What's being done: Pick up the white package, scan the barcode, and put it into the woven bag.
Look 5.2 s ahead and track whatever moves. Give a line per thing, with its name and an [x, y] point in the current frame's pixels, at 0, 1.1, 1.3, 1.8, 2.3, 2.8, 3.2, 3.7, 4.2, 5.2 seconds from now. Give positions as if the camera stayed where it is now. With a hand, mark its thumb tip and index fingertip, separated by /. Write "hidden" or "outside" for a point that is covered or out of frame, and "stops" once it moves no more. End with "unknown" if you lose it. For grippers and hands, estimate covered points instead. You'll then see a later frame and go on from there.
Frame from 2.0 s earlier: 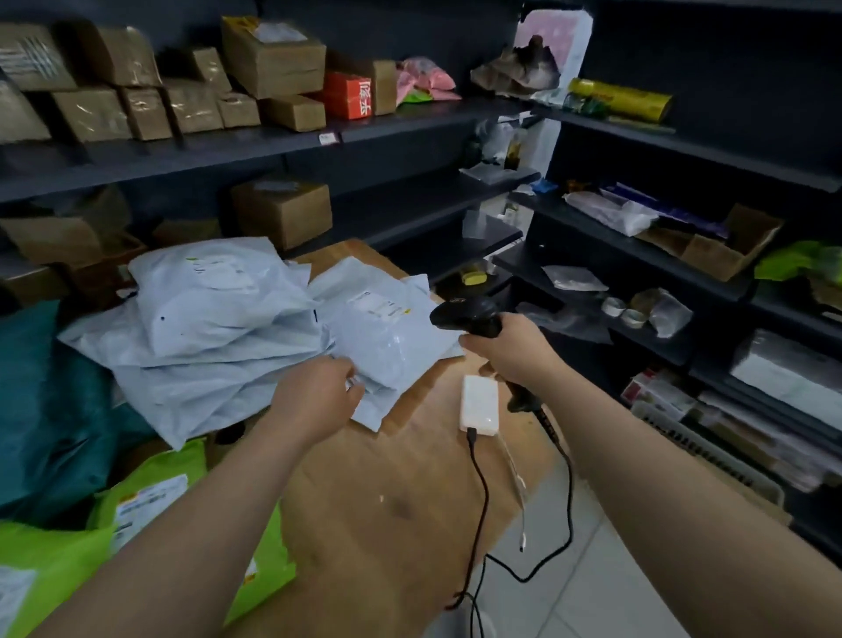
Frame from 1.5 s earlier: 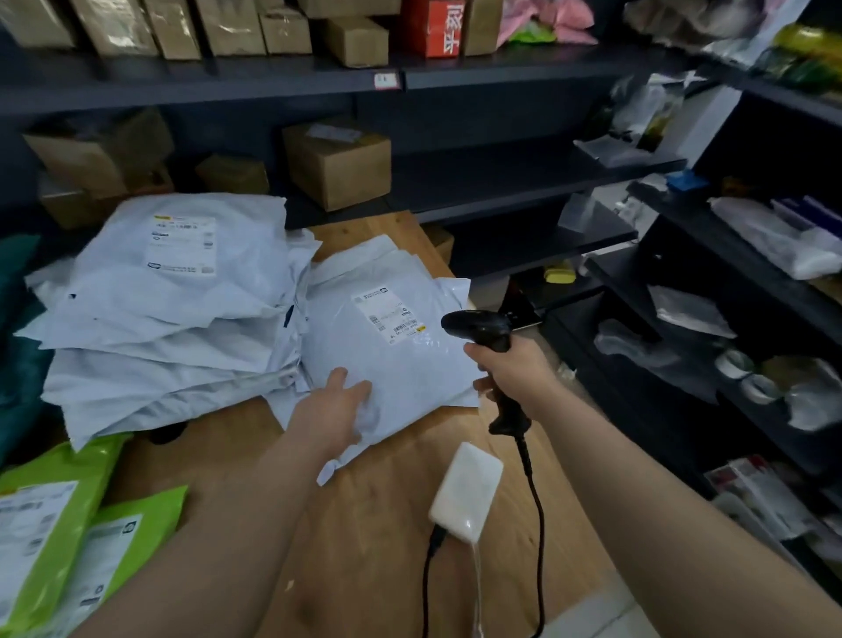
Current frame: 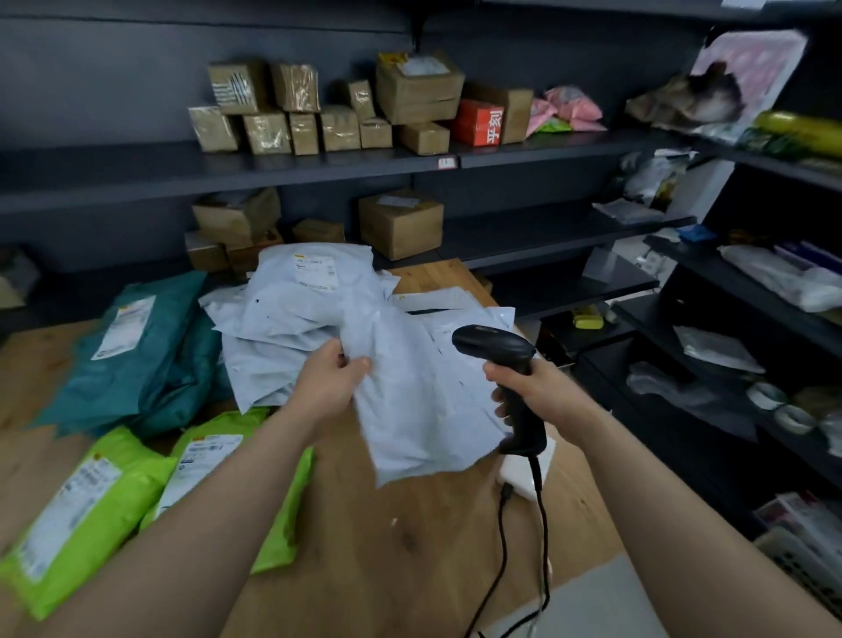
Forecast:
black handheld barcode scanner: [510, 372] [430, 338] [420, 361] [400, 409] [405, 415] [411, 420] [422, 400] [178, 482] outside outside
large white mailer package: [424, 392] [370, 450] [358, 446] [341, 433] [341, 434] [341, 434] [334, 434] [28, 629] outside outside
left hand: [365, 361]/[370, 352] [307, 413]/[301, 403] [295, 397]/[287, 391] [287, 392]/[284, 386] [287, 394]/[284, 384] [284, 394]/[282, 386] [270, 398]/[267, 389] outside unknown
right hand: [482, 365]/[486, 373] [407, 327]/[410, 336] [394, 363]/[399, 371] [393, 425]/[413, 433] [399, 432]/[422, 442] [405, 440]/[428, 452] [397, 412]/[405, 419] [130, 506]/[138, 507] outside outside

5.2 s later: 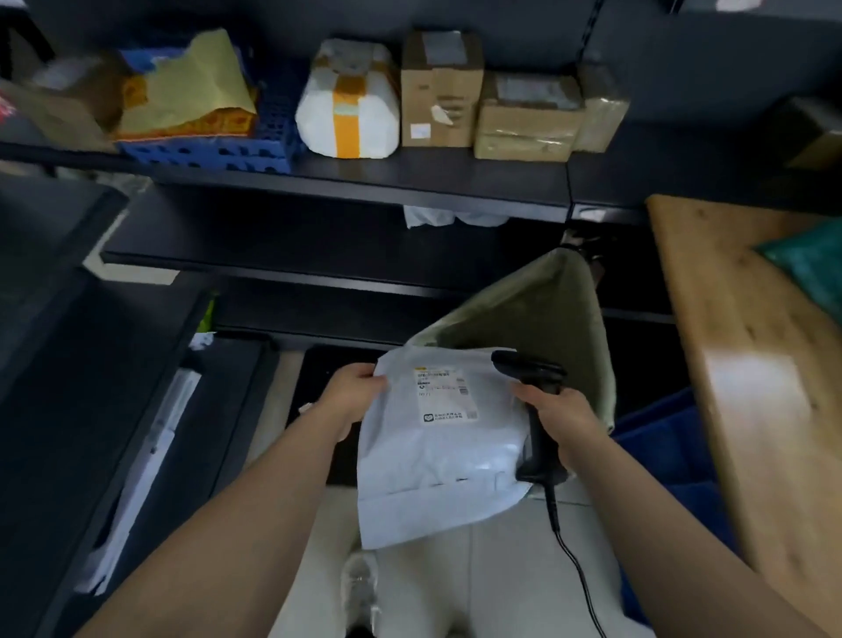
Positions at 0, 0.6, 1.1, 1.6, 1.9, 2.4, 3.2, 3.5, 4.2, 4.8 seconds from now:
black handheld barcode scanner: [538, 399] [521, 381] [495, 393] [484, 402] [496, 398] outside hidden hidden outside outside
large white mailer package: [441, 437] [447, 405] [447, 398] [442, 402] [444, 405] [444, 405] hidden hidden hidden hidden
olive green woven bag: [533, 335] [546, 363] [530, 358] [528, 363] [519, 364] hidden hidden hidden hidden hidden
left hand: [389, 382]/[393, 373] [406, 388]/[393, 393] [387, 374]/[388, 384] [388, 383]/[386, 393] [387, 408]/[388, 408] [621, 467]/[609, 458] outside outside outside outside
right hand: [510, 388]/[517, 401] [503, 370]/[511, 378] [481, 384]/[494, 396] [469, 397]/[479, 403] [479, 401]/[487, 405] [826, 635]/outside unknown

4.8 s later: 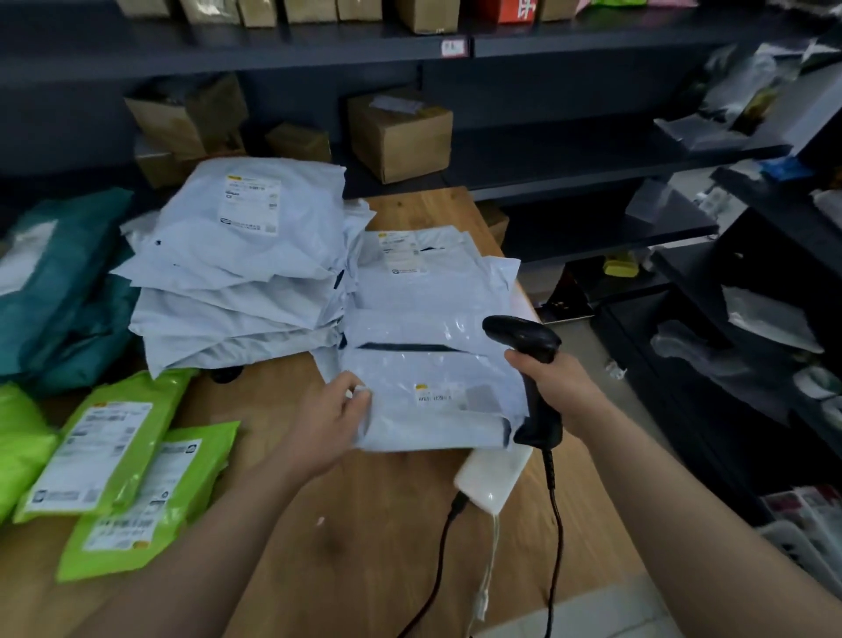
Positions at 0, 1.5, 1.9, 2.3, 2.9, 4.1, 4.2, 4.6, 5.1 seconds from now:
black handheld barcode scanner: [533, 364] [448, 392] [394, 377] [74, 495] outside outside outside outside outside
white mailer package with black stripe: [432, 388] [278, 374] [228, 391] outside outside outside outside outside outside
left hand: [365, 387]/[360, 408] [198, 353]/[195, 349] [135, 355]/[140, 349] outside outside outside outside outside outside
right hand: [504, 352]/[511, 361] [425, 411]/[436, 424] [351, 377]/[359, 372] [21, 487]/[25, 509] outside outside outside outside outside

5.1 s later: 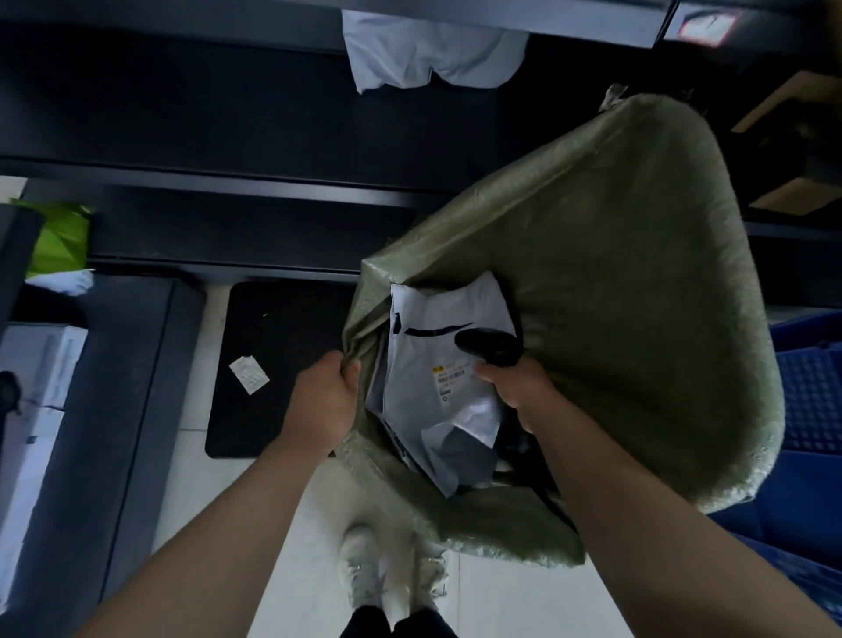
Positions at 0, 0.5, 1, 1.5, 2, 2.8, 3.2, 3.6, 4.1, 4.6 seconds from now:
black handheld barcode scanner: [500, 360] [531, 410] hidden hidden hidden outside outside outside hidden hidden
white mailer package with black stripe: [441, 379] [453, 422] [453, 422] hidden hidden hidden hidden hidden hidden hidden
olive green woven bag: [579, 329] [545, 326] [514, 298] stops
left hand: [352, 356]/[344, 379] [343, 388]/[336, 411] unknown
right hand: [474, 363]/[492, 365] [494, 416]/[506, 406] unknown

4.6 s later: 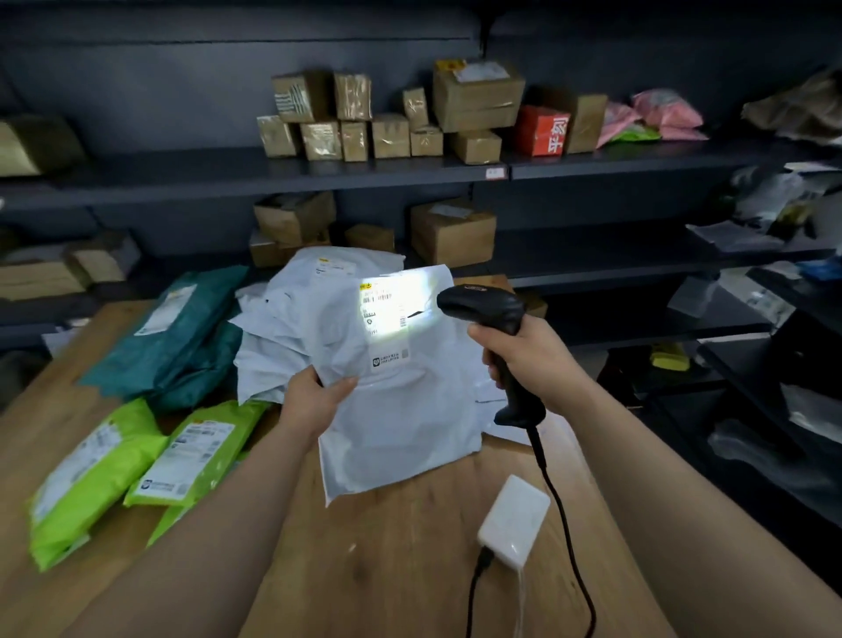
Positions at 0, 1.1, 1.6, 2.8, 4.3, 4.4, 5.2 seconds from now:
black handheld barcode scanner: [497, 335] [472, 334] [382, 360] outside outside outside [5, 485]
white mailer package with top label: [395, 381] [382, 386] [284, 398] outside outside outside outside
olive green woven bag: [24, 444] [24, 444] [24, 444] [24, 444] [58, 448] [65, 445] [38, 443]
left hand: [356, 379]/[346, 372] [341, 387]/[331, 381] [198, 377]/[195, 369] outside outside outside outside
right hand: [471, 330]/[475, 343] [442, 329]/[454, 352] [351, 340]/[357, 360] outside outside outside outside/[10, 490]

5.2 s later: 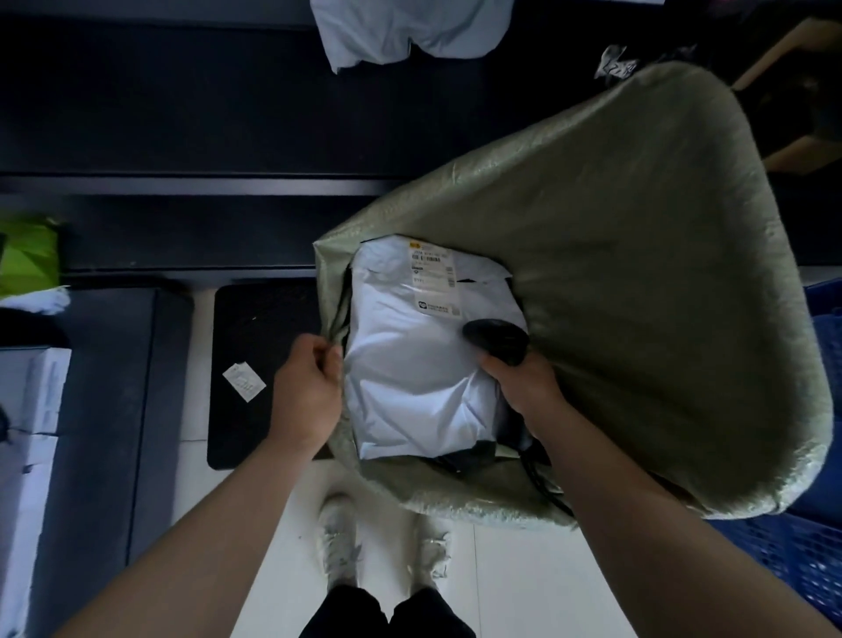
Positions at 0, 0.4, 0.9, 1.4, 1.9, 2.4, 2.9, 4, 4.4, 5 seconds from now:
black handheld barcode scanner: [504, 359] [542, 387] hidden hidden hidden hidden outside outside outside outside
white mailer package with top label: [424, 353] [450, 361] [450, 361] [450, 361] hidden hidden hidden hidden hidden hidden
olive green woven bag: [592, 303] [562, 312] [556, 371] [556, 371] hidden hidden hidden hidden hidden hidden
left hand: [333, 345]/[327, 350] [332, 386]/[321, 382] outside unknown
right hand: [479, 353]/[495, 360] [513, 392]/[522, 400] outside unknown

